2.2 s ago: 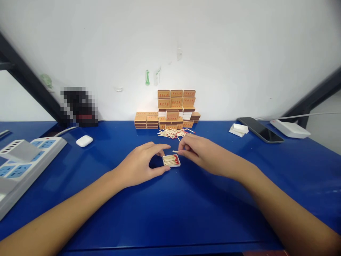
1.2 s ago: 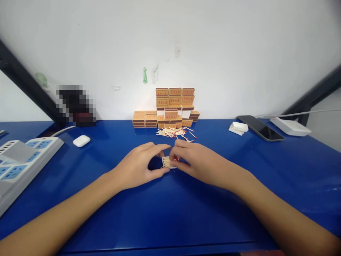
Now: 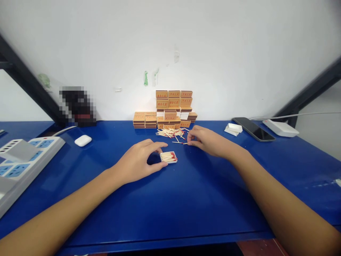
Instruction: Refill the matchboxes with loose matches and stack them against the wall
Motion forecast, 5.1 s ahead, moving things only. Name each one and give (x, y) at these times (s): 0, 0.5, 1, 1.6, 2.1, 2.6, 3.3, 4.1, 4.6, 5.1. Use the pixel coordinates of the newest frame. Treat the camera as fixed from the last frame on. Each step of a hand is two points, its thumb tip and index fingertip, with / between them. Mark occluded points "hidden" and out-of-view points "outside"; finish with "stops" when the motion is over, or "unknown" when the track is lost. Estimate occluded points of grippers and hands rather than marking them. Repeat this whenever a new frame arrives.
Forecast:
red-tipped wooden match: (186, 144) (182, 143) (173, 159) hidden hidden hidden hidden hidden hidden hidden
right hand: (190, 141)/(190, 144) (184, 142)/(186, 146) (178, 148)/(176, 153) (178, 153)/(177, 155) (180, 153)/(185, 158) (178, 156)/(182, 159) (178, 160)/(180, 163) (175, 156)/(177, 160) (173, 158)/(174, 161) (171, 159)/(172, 163)

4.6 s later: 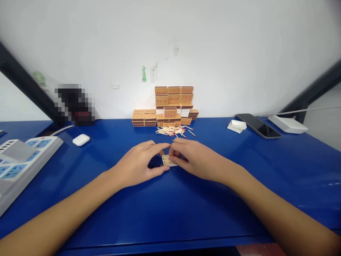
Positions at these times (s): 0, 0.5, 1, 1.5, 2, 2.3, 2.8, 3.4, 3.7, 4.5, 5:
right hand: (173, 157)/(174, 161) (170, 159)/(171, 163) (169, 159)/(171, 164) (171, 159)/(171, 162) (169, 160)/(170, 163) (168, 160)/(171, 163) (171, 159)/(174, 163) (172, 162)/(171, 165) (170, 165)/(173, 169) (181, 144)/(181, 149) (179, 155)/(183, 160)

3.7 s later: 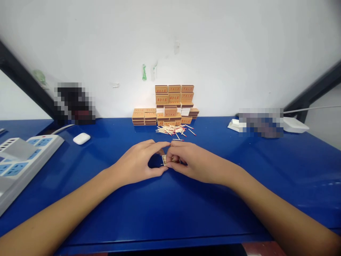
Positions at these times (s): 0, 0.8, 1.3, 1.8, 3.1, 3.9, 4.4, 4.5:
white matchbox tray filled with matches: (166, 160) (172, 156) (169, 157) (169, 156) stops
red-tipped wooden match: hidden hidden (177, 136) (177, 136) (177, 136) (176, 139) (180, 142) (178, 141)
left hand: (164, 166)/(171, 146) (165, 163)/(171, 143) (164, 164)/(170, 143) (164, 162)/(168, 143) (164, 161)/(170, 143) stops
right hand: (169, 163)/(172, 168) (181, 143)/(181, 148) (178, 154)/(183, 158) (186, 137)/(186, 139) (182, 137)/(183, 139) (180, 138)/(175, 140) (182, 139)/(184, 142) (180, 140)/(181, 143)

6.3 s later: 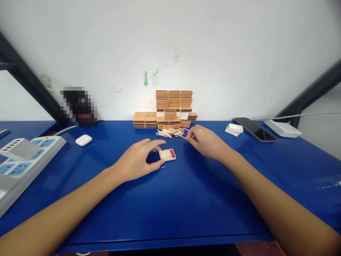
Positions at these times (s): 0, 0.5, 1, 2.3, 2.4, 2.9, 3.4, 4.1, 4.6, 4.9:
red-tipped wooden match: (184, 137) (168, 153) hidden hidden hidden hidden hidden hidden hidden hidden
red-tipped wooden match: hidden hidden (184, 132) (169, 155) hidden hidden hidden hidden hidden hidden
red-tipped wooden match: hidden hidden hidden hidden hidden (180, 134) (181, 140) (167, 155) hidden hidden
right hand: (187, 137)/(189, 141) (174, 152)/(173, 156) (188, 134)/(185, 133) (173, 146)/(172, 151) (175, 145)/(173, 149) (183, 134)/(184, 136) (183, 140)/(185, 143) (173, 153)/(173, 158) (170, 152)/(169, 157) (178, 146)/(182, 150)

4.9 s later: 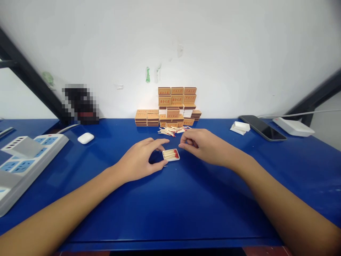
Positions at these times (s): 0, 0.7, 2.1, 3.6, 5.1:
white matchbox tray filled with matches: (171, 155) (169, 153) (170, 154) (179, 143) (177, 136)
orange matchbox sleeve: (197, 112) (197, 112) (163, 141) (162, 141) (165, 137)
left hand: (165, 161)/(171, 141) (164, 159)/(169, 140) (163, 149)/(163, 137) (156, 147)/(160, 137) (160, 144)/(160, 135)
right hand: (181, 145)/(185, 148) (230, 128)/(233, 128) (166, 140)/(173, 148) (183, 147)/(179, 138) (177, 139)/(181, 133)

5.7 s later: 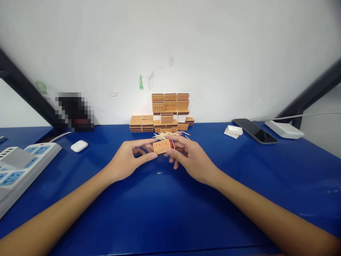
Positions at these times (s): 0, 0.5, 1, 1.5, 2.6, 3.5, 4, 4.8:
orange matchbox sleeve: (162, 146) (164, 146) (161, 145) (139, 115) (145, 114) stops
orange matchbox sleeve: (190, 119) (190, 119) (190, 119) (190, 119) (190, 119) (161, 151) (148, 151) hidden
empty white matchbox tray: (235, 129) (235, 129) (235, 129) (235, 129) (235, 129) (235, 129) (234, 130) (163, 158)
left hand: (158, 155)/(159, 140) (158, 153)/(161, 141) (159, 154)/(159, 140) (138, 117)/(137, 116) (146, 143)/(148, 141) (161, 159)/(160, 150) (144, 156)/(147, 150) (161, 167)/(159, 155)
right hand: (165, 151)/(162, 139) (161, 156)/(167, 132) (160, 162)/(166, 133) (175, 148)/(169, 142) (196, 118)/(197, 124) (164, 149)/(168, 156) (234, 134)/(235, 130) (177, 141)/(173, 135)

